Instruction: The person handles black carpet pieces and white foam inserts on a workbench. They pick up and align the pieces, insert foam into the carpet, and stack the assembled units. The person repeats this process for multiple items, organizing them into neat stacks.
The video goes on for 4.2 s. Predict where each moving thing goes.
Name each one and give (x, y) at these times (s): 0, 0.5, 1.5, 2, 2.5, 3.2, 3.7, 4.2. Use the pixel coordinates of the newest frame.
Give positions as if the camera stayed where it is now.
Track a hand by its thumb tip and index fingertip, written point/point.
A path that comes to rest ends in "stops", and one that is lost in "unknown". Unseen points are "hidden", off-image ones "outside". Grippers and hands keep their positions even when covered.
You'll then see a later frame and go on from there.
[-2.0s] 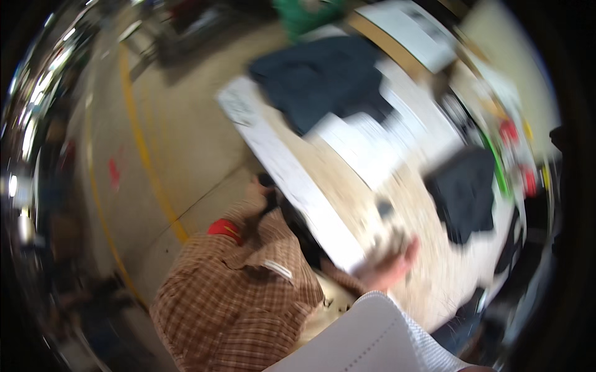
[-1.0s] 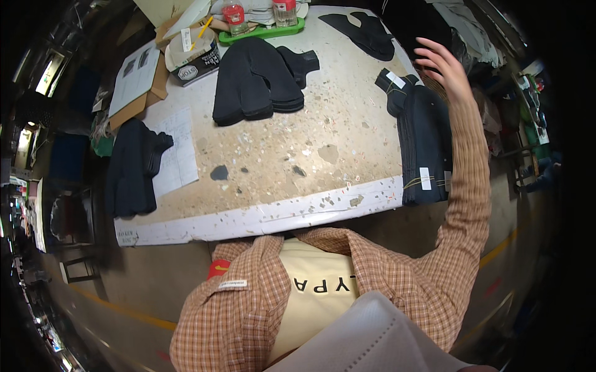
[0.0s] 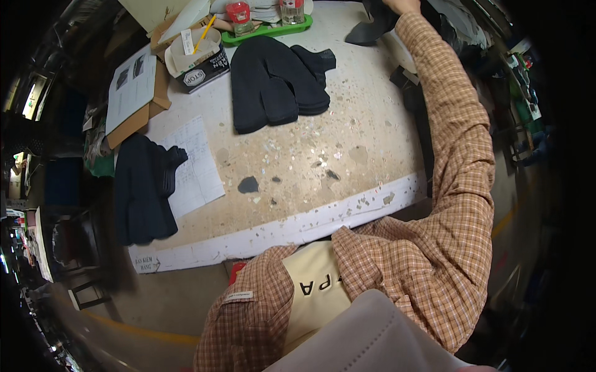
black leather shoe upper: (374, 20) (364, 51) (309, 193) stops
small black winged heel pieces: hidden hidden (283, 147) (245, 113) (294, 120) (291, 127) (315, 52) (314, 56)
left hand: (248, 228)/(238, 219) (259, 247)/(253, 236) (280, 163)/(273, 145) (249, 121)/(255, 119) (282, 135)/(282, 127) (285, 137)/(285, 136) (295, 176)/(270, 158) (298, 175)/(275, 160)

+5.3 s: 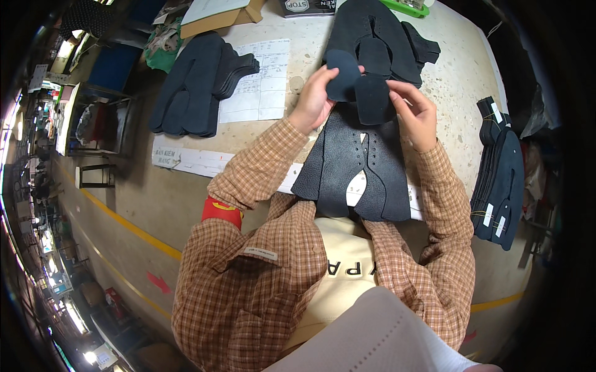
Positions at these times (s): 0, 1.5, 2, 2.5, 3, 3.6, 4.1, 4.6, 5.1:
black leather shoe upper: (365, 149) (365, 149) (364, 153) (382, 156) (363, 149) (356, 165) (367, 149) (372, 138) (375, 136)
black leather shoe upper: (309, 175) (309, 175) (309, 175) (333, 139) (309, 156) (307, 180) stops
small black rounded tongue piece: (373, 99) (375, 52) stops
small black rounded tongue piece: (342, 74) (374, 56) hidden hidden hidden hidden hidden hidden hidden
left hand: (333, 68)/(350, 61) (320, 56)/(330, 52) (335, 70)/(341, 68) (349, 87)/(345, 86) (347, 95)/(339, 89) (352, 92)/(347, 84) (368, 91)/(376, 104) (357, 91)/(375, 105) (353, 93)/(370, 104)
right hand: (390, 95)/(385, 83) (383, 46)/(385, 36) (378, 106)/(381, 95) (407, 116)/(406, 107) (394, 95)/(399, 92) (387, 101)/(395, 101) (389, 92)/(382, 91) (390, 96)/(369, 107) (392, 94)/(368, 107)

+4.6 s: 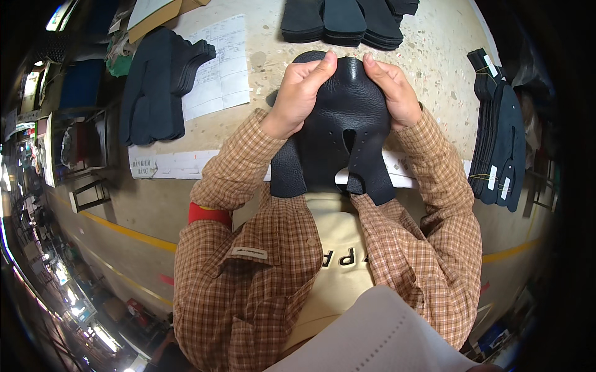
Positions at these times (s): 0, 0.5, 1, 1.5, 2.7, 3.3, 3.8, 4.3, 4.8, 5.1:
black leather shoe upper: (347, 123) (348, 122) (337, 112) (335, 109) (349, 117) (329, 105) (332, 112) (344, 116) (355, 117) (351, 116)
left hand: (326, 57)/(351, 69) (323, 59)/(345, 69) (319, 45)/(334, 60) (305, 36)/(319, 67) (333, 27)/(324, 42) (298, 19)/(298, 34) (295, 19)/(292, 35) (307, 26)/(303, 41) (345, 51)/(351, 43) (342, 63)/(346, 57)
right hand: (367, 56)/(344, 73) (369, 54)/(343, 72) (354, 60)/(335, 63) (360, 63)/(337, 76) (324, 50)/(331, 55) (318, 85)/(331, 87) (351, 154)/(384, 148) (381, 211)/(385, 215) (368, 70)/(361, 61) (328, 51)/(328, 45)

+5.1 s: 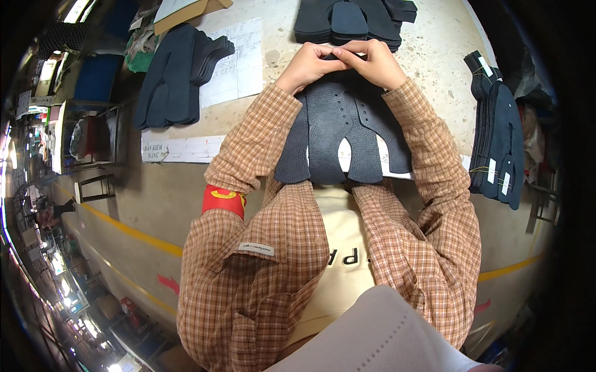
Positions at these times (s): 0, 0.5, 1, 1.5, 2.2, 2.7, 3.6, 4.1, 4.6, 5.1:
black leather shoe upper: (354, 107) (354, 113) (359, 105) (359, 106) (363, 106) (367, 93) (360, 114) (395, 151) stops
black leather shoe upper: (293, 147) (293, 147) (293, 147) (293, 147) (293, 147) (293, 147) (299, 118) (289, 49) (360, 99) (355, 99)
left hand: (348, 63)/(351, 58) (354, 91)/(355, 83) (353, 138)/(353, 136) (337, 177)/(341, 173) (345, 40)/(348, 48) (342, 42)/(340, 69) (323, 62)/(303, 50) (271, 5)/(271, 9) (351, 28)/(358, 34) (334, 40)/(348, 69)
right hand: (335, 51)/(335, 47) (351, 38)/(357, 39) (362, 32)/(370, 50) (365, 31)/(373, 47) (370, 45)/(360, 40) (376, 46)/(356, 57) (368, 62)/(368, 57) (373, 56)/(370, 51) (399, 37)/(380, 36) (378, 50)/(355, 56)

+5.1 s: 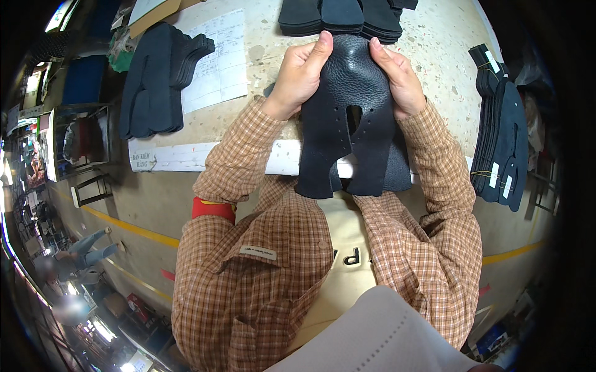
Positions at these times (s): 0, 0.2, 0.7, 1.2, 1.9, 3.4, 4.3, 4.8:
black leather shoe upper: (350, 107) (350, 104) (349, 105) (335, 122) (320, 109) (339, 120) (350, 121) (345, 123)
left hand: (324, 33)/(341, 65) (324, 34)/(341, 65) (324, 38)/(347, 54) (333, 35)/(328, 47) (289, 18)/(293, 24) (341, 57)/(349, 51) (345, 128)/(350, 121) (327, 173)/(336, 170)
right hand: (376, 44)/(349, 50) (375, 43)/(349, 55) (378, 41)/(351, 53) (323, 57)/(326, 45) (321, 97)/(324, 90) (348, 29)/(338, 25) (345, 41)/(353, 45) (345, 42)/(355, 51)

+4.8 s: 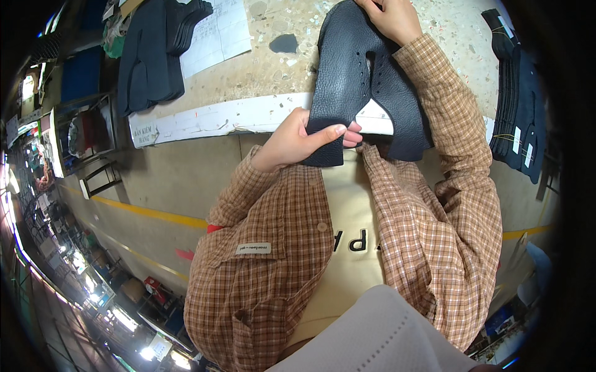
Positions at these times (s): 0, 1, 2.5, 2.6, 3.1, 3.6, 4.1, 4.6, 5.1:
black leather shoe upper: (415, 112) (415, 112) (417, 79) (413, 79) (357, 68) (378, 66) (379, 61) (366, 59) (370, 50)
black leather shoe upper: (363, 70) (370, 72) (415, 54) (414, 53) (343, 70) (362, 68) (364, 61) (363, 62) (365, 52)
left hand: (344, 128)/(354, 126) (308, 136)/(311, 120) (387, 100)/(395, 82) (385, 98)/(394, 82) (290, 45)/(297, 26) (298, 85)/(292, 41) (299, 59)/(280, 22) (330, 88)/(304, 62) (303, 84)/(305, 55)
right hand: outside/(364, 6) (405, 71)/(398, 40) (388, 59)/(384, 26) (389, 64)/(386, 32) (375, 58)/(347, 2) (420, 59)/(389, 16) (409, 52)/(410, 25) (412, 90)/(411, 60) (416, 78)/(413, 39)

